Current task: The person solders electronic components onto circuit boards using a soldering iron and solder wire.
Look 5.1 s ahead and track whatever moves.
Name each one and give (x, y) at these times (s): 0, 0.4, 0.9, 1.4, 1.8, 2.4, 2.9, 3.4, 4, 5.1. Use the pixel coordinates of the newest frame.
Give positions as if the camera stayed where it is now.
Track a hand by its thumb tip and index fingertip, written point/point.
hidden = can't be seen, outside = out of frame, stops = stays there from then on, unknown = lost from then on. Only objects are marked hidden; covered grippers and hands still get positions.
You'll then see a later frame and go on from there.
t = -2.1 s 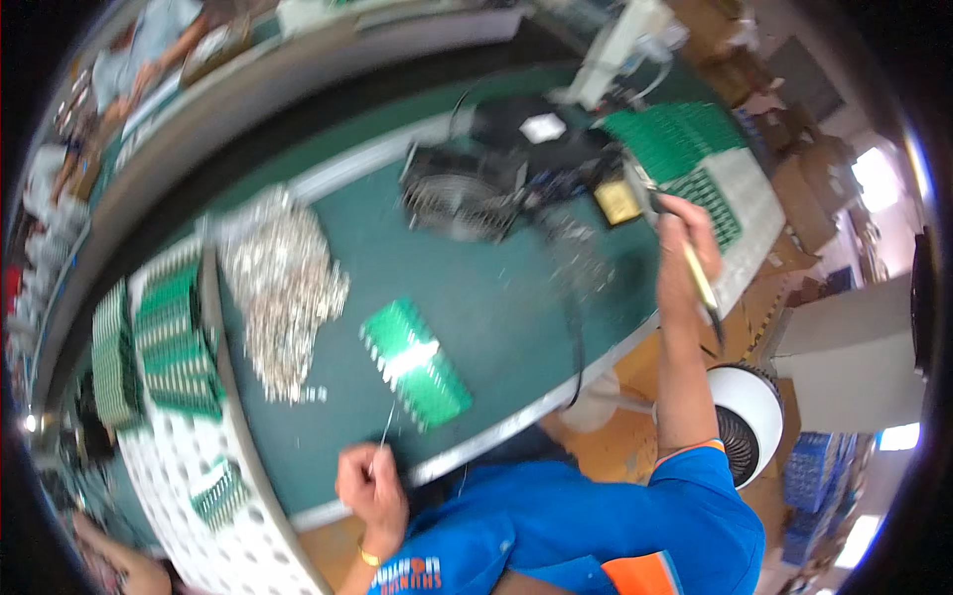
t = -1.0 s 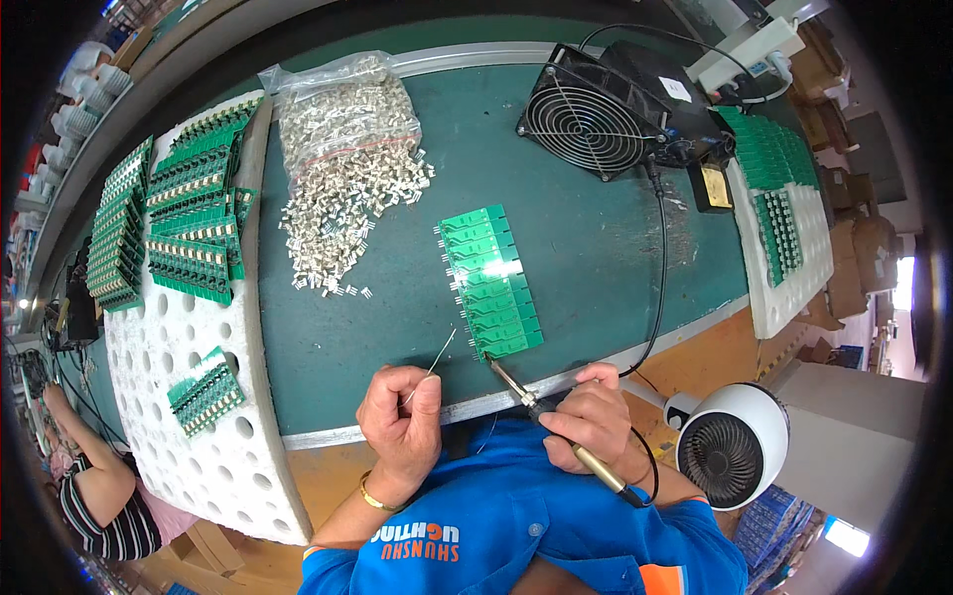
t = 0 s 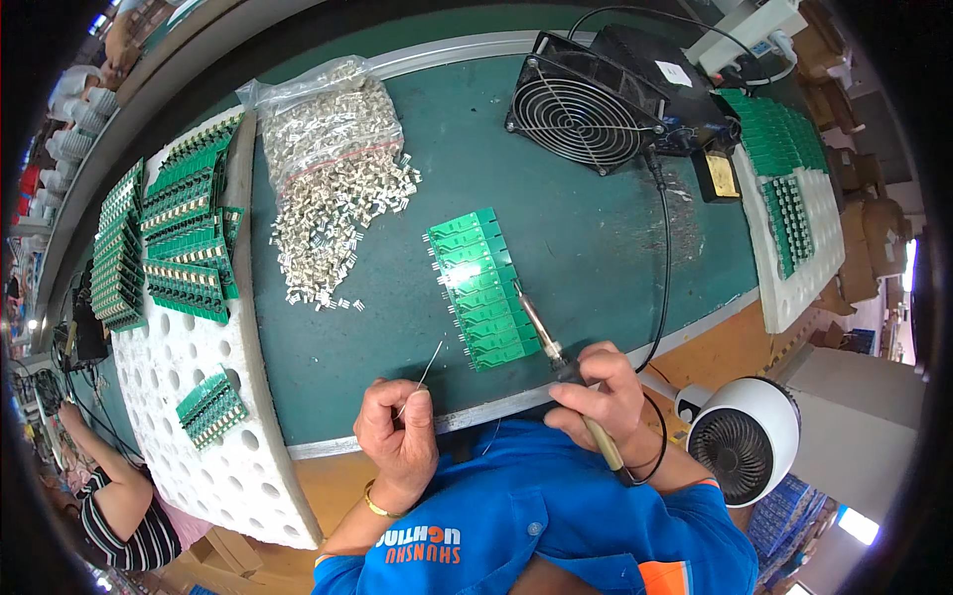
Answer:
soldering iron: (570, 379) (566, 337) (537, 332) (529, 337) (528, 334) (532, 335) (524, 338) (536, 328) (553, 329) (814, 234)
solder wire: (429, 366) (431, 366) (433, 361) (433, 354) (412, 334) (411, 263) (437, 275) (444, 289) (455, 308) (501, 352)
green circuit board panel: (484, 289) (484, 289) (479, 289) (482, 287) (480, 287) (482, 285) (476, 289) (446, 284) (468, 295) (808, 202)
left hand: (421, 385)/(413, 396) (419, 387)/(415, 394) (420, 385)/(417, 391) (418, 378)/(415, 386) (405, 358)/(392, 328) (412, 284)/(438, 281) (474, 292)/(469, 278) (426, 299)/(426, 274) (471, 327)/(459, 285) (497, 375)/(489, 361)
right hand: (534, 422)/(550, 391) (531, 367)/(535, 349) (518, 368)/(520, 348) (530, 364)/(508, 348) (527, 363)/(512, 347) (527, 365)/(517, 350) (522, 367)/(511, 353) (529, 369)/(528, 347) (497, 404)/(543, 356) (805, 225)/(829, 213)

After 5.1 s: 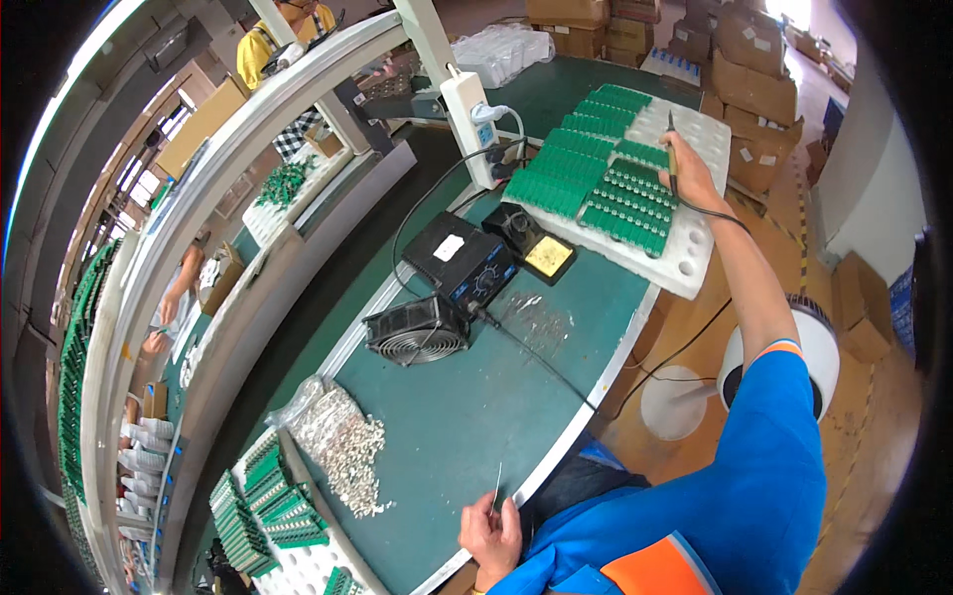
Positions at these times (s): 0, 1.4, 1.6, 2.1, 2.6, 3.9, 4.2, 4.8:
soldering iron: (673, 167) (641, 208) (551, 395) (480, 478) (441, 471) (500, 408) (466, 420) (438, 450)
solder wire: (497, 483) (505, 496) (494, 487) hidden hidden (477, 480) (479, 498) outside
green circuit board panel: (645, 155) (632, 170) (632, 170) (632, 170) (632, 170) hidden hidden hidden
left hand: (506, 498)/(491, 493) (502, 512)/(501, 511) (485, 511)/(492, 510) (494, 509)/(496, 507) (471, 500)/(481, 494) (474, 513)/(472, 514) (475, 516)/(468, 519) outside
right hand: (662, 171)/(662, 138) (618, 213)/(622, 207) (543, 427)/(533, 425) (481, 502)/(478, 501) (466, 494)/(448, 488) (501, 442)/(492, 418) (480, 454)/(463, 443) (456, 479)/(440, 466)

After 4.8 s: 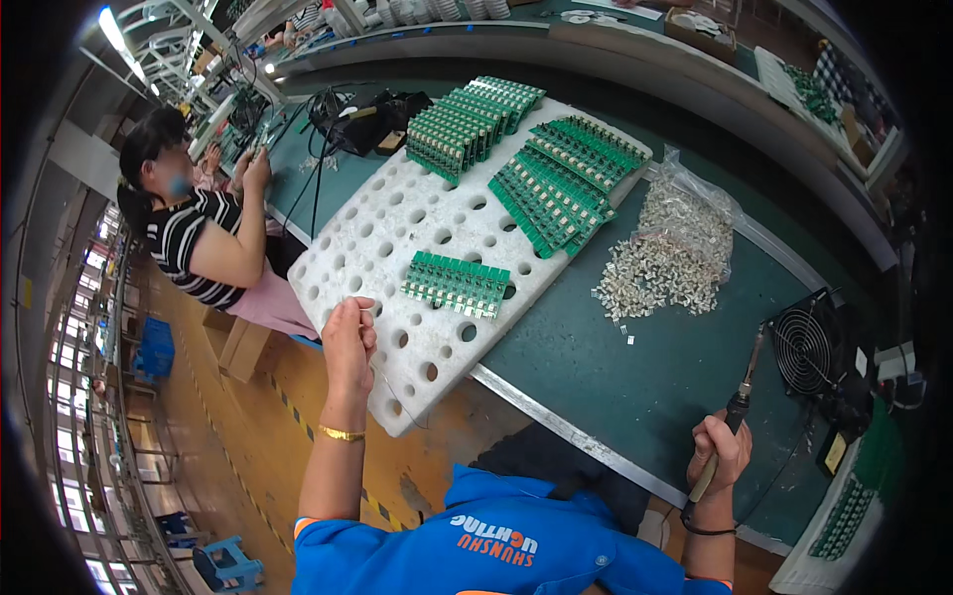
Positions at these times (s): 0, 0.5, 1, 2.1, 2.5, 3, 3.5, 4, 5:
soldering iron: (734, 414) (723, 415) (728, 419) (746, 455) (730, 447) (696, 445) (687, 453) (686, 453) (682, 409)
solder wire: (487, 400) (375, 356) hidden hidden hidden hidden hidden (648, 428) (633, 414)
green circuit board panel: (456, 284) (457, 286) (456, 284) (714, 400) (700, 397) (700, 391) (704, 389) (700, 392) (793, 402)
left hand: (350, 296)/(368, 298) (406, 273)/(399, 281) (386, 273)/(379, 277) (651, 432)/(665, 434) (644, 457)/(659, 455) (637, 460)/(654, 455) (637, 459)/(656, 454) (622, 423)/(627, 413) (626, 404)/(627, 403)
right hand: (699, 435)/(714, 417) (683, 429)/(699, 423) (685, 432)/(704, 423) (699, 460)/(727, 456) (681, 457)/(711, 450) (667, 464)/(681, 449) (668, 467)/(672, 453) (669, 466)/(673, 456) (666, 435)/(673, 419)

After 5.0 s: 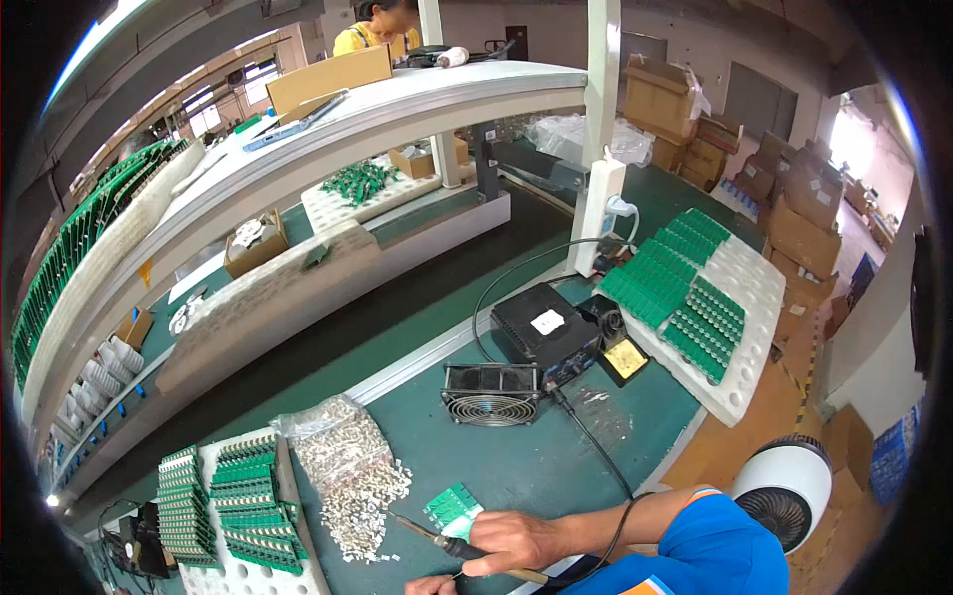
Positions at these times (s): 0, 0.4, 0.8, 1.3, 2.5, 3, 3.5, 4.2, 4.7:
soldering iron: (465, 550) (464, 541) (487, 528) (489, 470) (500, 480) (485, 489) (485, 494) (484, 492) (494, 485)
solder wire: (461, 573) (456, 574) (441, 578) (401, 529) (462, 542) (452, 535) (450, 539) (421, 530) (421, 526)
left hand: (446, 578)/(446, 577) (448, 578)/(448, 578) (418, 593)/outside (376, 562)/(379, 559) (436, 558)/(436, 558) (430, 545)/(428, 545) (431, 549)/(429, 550) (410, 545)/(405, 542) (406, 547)/(403, 545)
right hand: (482, 568)/(465, 565) (483, 562)/(467, 558) (501, 550)/(490, 547) (477, 509)/(477, 497) (480, 521)/(487, 499) (480, 519)/(479, 512) (477, 522)/(477, 517) (473, 528)/(477, 516) (489, 529)/(486, 507)

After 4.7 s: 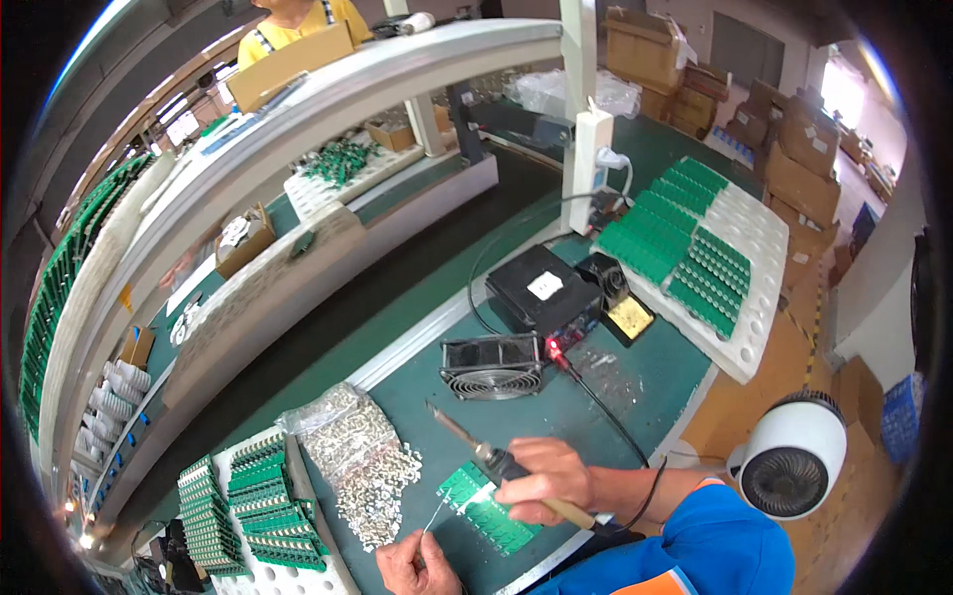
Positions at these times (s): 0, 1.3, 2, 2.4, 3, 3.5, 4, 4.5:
soldering iron: (505, 469) (485, 477) (467, 441) (474, 470) (470, 497) (515, 475) (502, 487) (504, 486)
solder wire: (436, 512) (429, 507) (427, 504) (438, 512) (458, 525) (476, 537) (485, 534) (418, 508)
left hand: (423, 534)/(419, 533) (420, 524)/(412, 523) (424, 524)/(411, 524) (451, 529)/(441, 534) (458, 532)/(449, 536) (445, 564)/(441, 567) (469, 557)/(463, 551) (408, 532)/(399, 526)
right hand: (503, 515)/(498, 493) (516, 519)/(488, 470) (486, 474)/(471, 440) (484, 513)/(472, 483) (477, 517)/(473, 513) (513, 495)/(509, 497) (504, 511)/(497, 508) (511, 510)/(500, 479)

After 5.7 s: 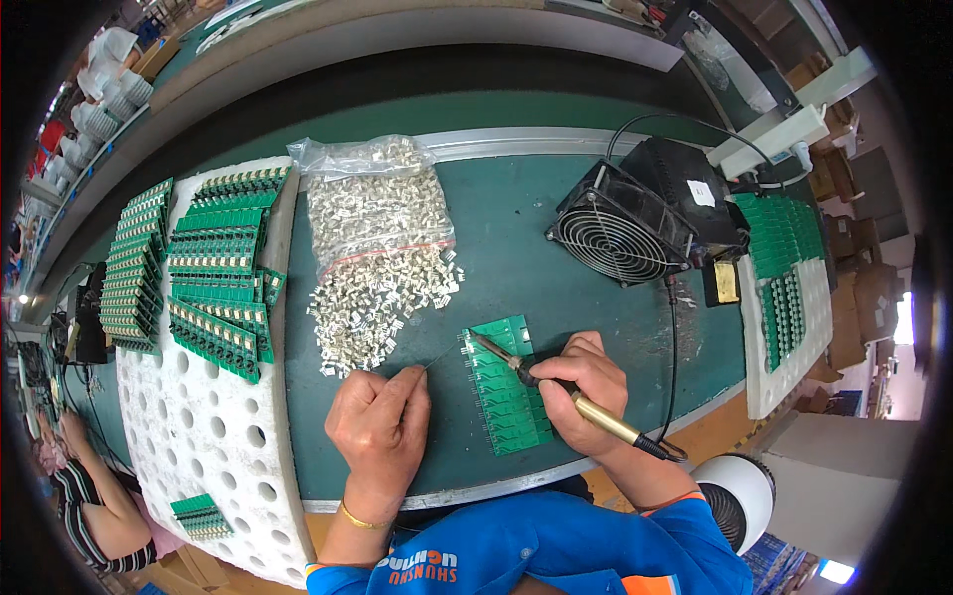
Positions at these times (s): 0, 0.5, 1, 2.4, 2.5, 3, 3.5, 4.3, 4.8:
soldering iron: (539, 376) (537, 375) (535, 374) (524, 398) (524, 399) (529, 395) (524, 398) (530, 399) (527, 391)
right hand: (535, 383)/(540, 374) (533, 381)/(536, 372) (531, 382)/(535, 370) (513, 419)/(525, 393) (514, 419)/(525, 393) (516, 416)/(529, 388) (511, 422)/(523, 394) (517, 427)/(529, 396) (515, 417)/(527, 388)

